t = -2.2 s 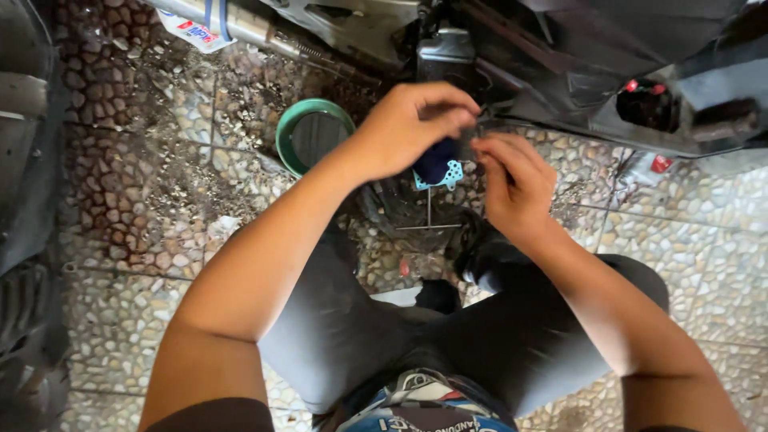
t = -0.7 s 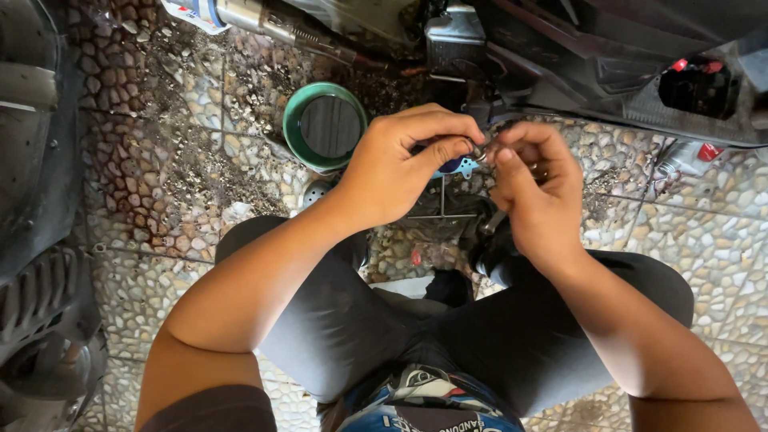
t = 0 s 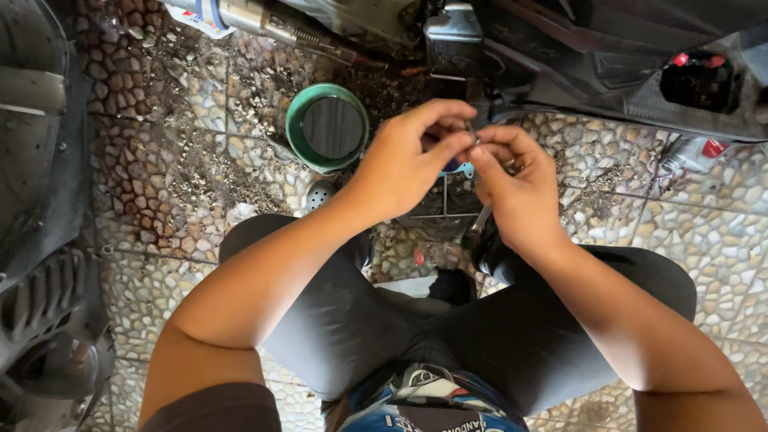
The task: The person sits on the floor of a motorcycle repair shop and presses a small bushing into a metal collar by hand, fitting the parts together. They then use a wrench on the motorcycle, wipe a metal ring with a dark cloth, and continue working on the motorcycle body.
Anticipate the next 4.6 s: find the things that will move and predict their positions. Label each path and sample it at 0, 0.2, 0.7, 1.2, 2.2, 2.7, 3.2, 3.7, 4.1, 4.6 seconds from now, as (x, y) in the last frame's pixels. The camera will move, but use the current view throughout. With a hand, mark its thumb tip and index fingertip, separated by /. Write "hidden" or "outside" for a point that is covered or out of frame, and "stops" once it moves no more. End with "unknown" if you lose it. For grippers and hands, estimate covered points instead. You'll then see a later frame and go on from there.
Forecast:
small metal bolt with collar: (473, 138) (469, 109) hidden hidden hidden hidden hidden hidden hidden hidden
metal combination wrench: (492, 202) hidden hidden hidden hidden hidden hidden (517, 192) (520, 186) (520, 185)
left hand: (468, 139)/(473, 119) (461, 112)/(466, 107) (445, 92)/(445, 88) (429, 21)/(420, 9) (425, 12)/(424, 8) (435, 17)/(432, 7) (442, 23)/(435, 10) (431, 23)/(425, 15) (433, 24)/(427, 23) (435, 28)/(425, 25)
right hand: (477, 150)/(478, 139) (461, 124)/(473, 119) (447, 115)/(447, 106) (451, 155)/(485, 141) (454, 152)/(485, 134) (450, 152)/(483, 142) (451, 155)/(484, 145) (448, 157)/(483, 141) (449, 158)/(480, 151) (449, 157)/(479, 151)

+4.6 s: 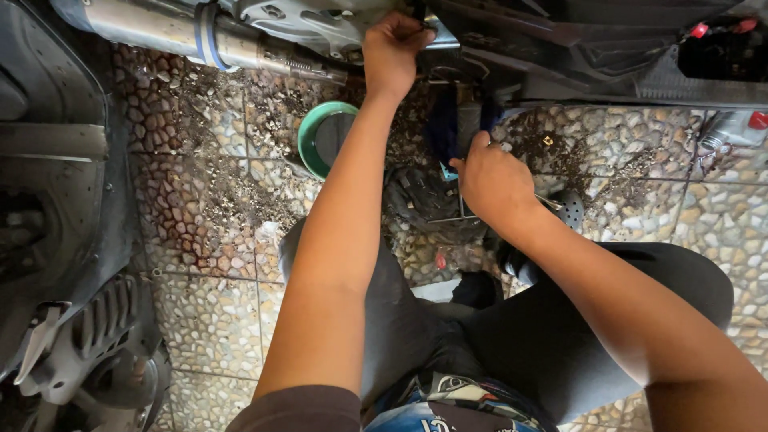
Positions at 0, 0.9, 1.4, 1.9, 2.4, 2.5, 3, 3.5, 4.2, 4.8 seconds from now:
left hand: (431, 35)/(421, 34) (425, 33)/(418, 31) (412, 31)/(413, 25) (409, 32)/(410, 25) (409, 35)/(408, 28) (409, 35)/(409, 28) (413, 35)/(412, 29) (408, 35)/(403, 34) (404, 38)/(405, 28) (413, 21)/(406, 21)

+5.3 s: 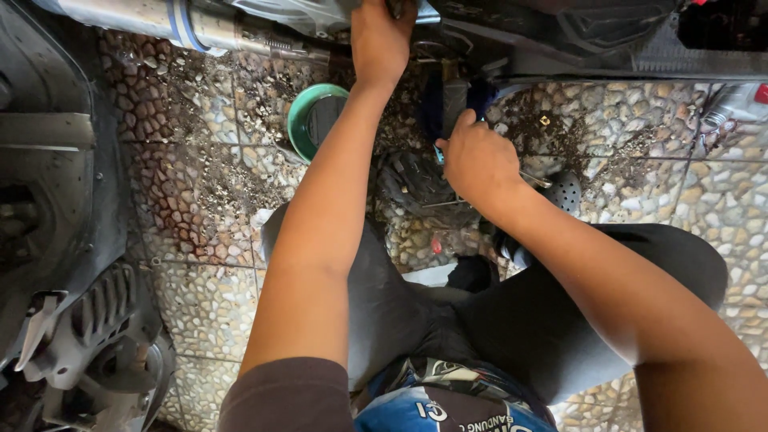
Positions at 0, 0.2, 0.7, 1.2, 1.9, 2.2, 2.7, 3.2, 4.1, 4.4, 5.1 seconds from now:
metal combination wrench: (518, 164) (519, 164) (519, 165) (519, 165) (498, 144) (484, 130) (478, 82) (428, 79) (395, 83) (397, 89) (416, 70)
left hand: outside outside/(398, 1) outside outside (385, 25)/(384, 16) (468, 108)/(478, 111) (453, 105)/(456, 112) (434, 66)/(440, 42) (402, 37)/(421, 50) (404, 44)/(425, 60) (427, 55)/(448, 52)
right hand: (441, 144)/(473, 130) (440, 143)/(473, 131) (440, 145)/(474, 132) (440, 145)/(473, 127) (426, 133)/(438, 128) (530, 48)/(501, 76) (511, 55)/(503, 54) (431, 121)/(426, 125) (444, 137)/(454, 121) (450, 146)/(467, 112) (459, 103)/(458, 99)

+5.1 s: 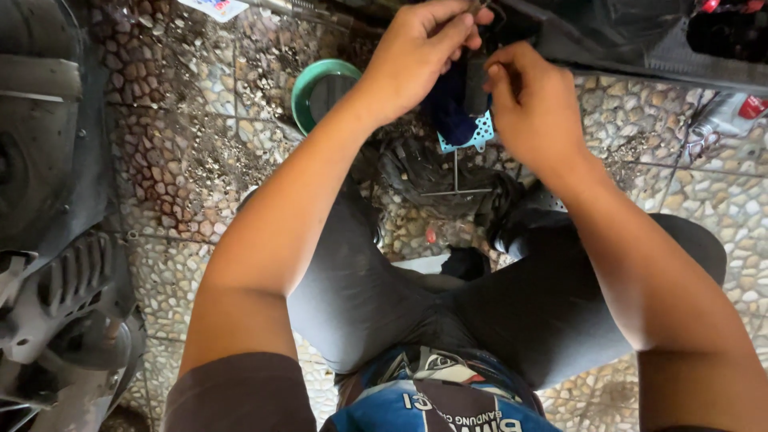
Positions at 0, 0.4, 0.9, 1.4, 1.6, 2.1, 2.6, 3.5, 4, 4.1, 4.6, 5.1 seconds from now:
metal combination wrench: (456, 36) (456, 59) (408, 61) (373, 73) (380, 81) (420, 90) (449, 140) (443, 107) (449, 112) (450, 115) (458, 133) (456, 114)
dark navy cloth: (452, 112) (452, 112) (452, 112) (419, 76) (403, 112) (422, 120) (472, 44) (485, 55) (502, 78) (514, 77) (503, 152) (507, 129)
left hand: (471, 20)/(488, 21) (472, 55)/(482, 36) (422, 58)/(416, 54) (382, 75)/(376, 71) (391, 79)/(384, 75) (434, 87)/(435, 88) (462, 136)/(464, 141) (464, 98)/(473, 99) (473, 105)/(476, 98) (473, 107)/(479, 104) (479, 116)/(494, 126) (474, 105)/(483, 120)
right hand: (496, 70)/(494, 68) (503, 77)/(498, 76) (461, 150)/(457, 148) (454, 145)/(456, 136) (464, 136)/(468, 126) (509, 119)/(498, 117) (485, 136)/(483, 112) (524, 104)/(525, 87) (524, 99)/(531, 86) (553, 84)/(564, 82) (536, 103)/(545, 91) (529, 101)/(526, 90)

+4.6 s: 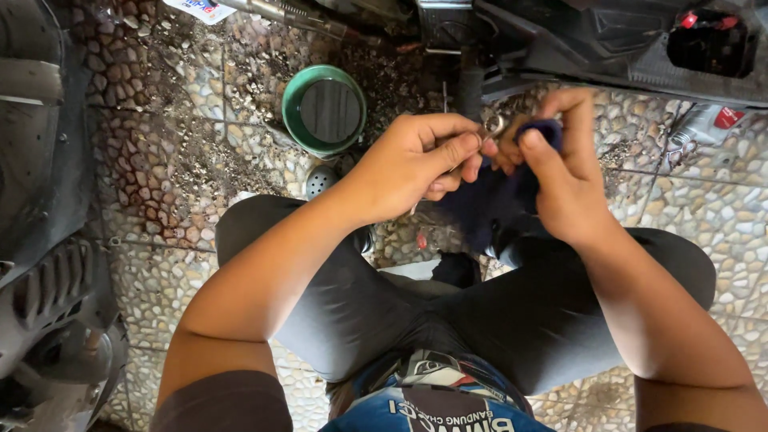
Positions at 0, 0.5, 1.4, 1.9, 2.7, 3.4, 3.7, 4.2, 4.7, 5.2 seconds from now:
metal combination wrench: (456, 161) (454, 141) (467, 141) (470, 140) (476, 148) (478, 134) (457, 115) (460, 119) (465, 131) (484, 186)
dark navy cloth: (502, 190) (508, 163) (519, 153) (532, 148) (508, 175) (528, 158) (520, 164) (507, 176) (512, 168) (510, 145)
left hand: (478, 146)/(492, 154) (473, 134)/(481, 146) (480, 149)/(495, 116) (479, 147)/(491, 113) (482, 160)/(491, 121) (453, 149)/(484, 95) (464, 120)/(474, 91) (464, 122)/(493, 114) (473, 132)/(496, 118) (493, 176)/(513, 183)
right hand: (535, 133)/(544, 120) (528, 130)/(525, 117) (510, 138)/(525, 120) (501, 137)/(518, 127) (507, 134)/(520, 126) (489, 150)/(509, 141) (510, 128)/(531, 119) (524, 124)/(528, 117) (531, 124)/(543, 119) (551, 109)/(549, 107)

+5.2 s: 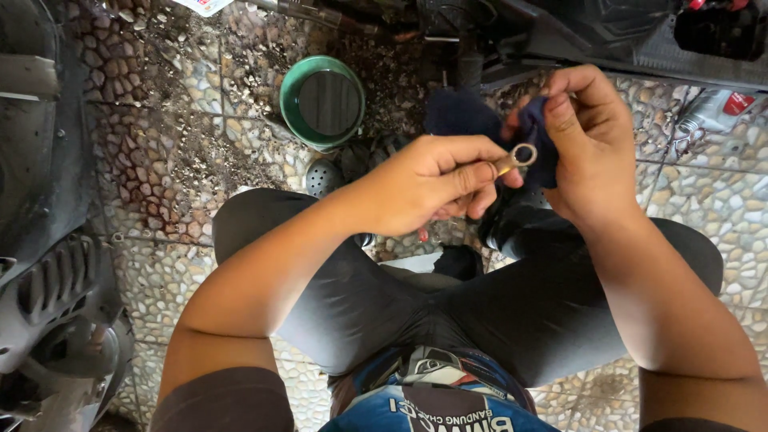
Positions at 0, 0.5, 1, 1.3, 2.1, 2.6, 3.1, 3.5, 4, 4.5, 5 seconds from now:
metal combination wrench: (482, 178) (462, 136) (463, 115) (461, 124) (461, 113) (430, 77) (447, 115) (444, 112) (457, 106) (445, 145) (432, 135)
dark navy cloth: (498, 130) (511, 168) (528, 117) (516, 133) (478, 156) (421, 176) stops
left hand: (491, 167)/(512, 174) (474, 136)/(465, 125) (472, 121)/(478, 110) (473, 126)/(468, 121) (467, 115)/(466, 102) (438, 78)/(442, 65) (452, 89)/(459, 80) (449, 86)/(460, 79) (468, 96)/(473, 87) (453, 123)/(453, 118) (431, 124)/(436, 115)
right hand: (551, 96)/(550, 94) (542, 107)/(534, 96) (538, 97)/(558, 83) (508, 120)/(526, 118) (482, 147)/(488, 128) (465, 155)/(463, 136) (450, 165)/(423, 166) (446, 169)/(418, 171) (427, 148)/(420, 157) (439, 179)/(429, 189) (452, 180)/(454, 179)

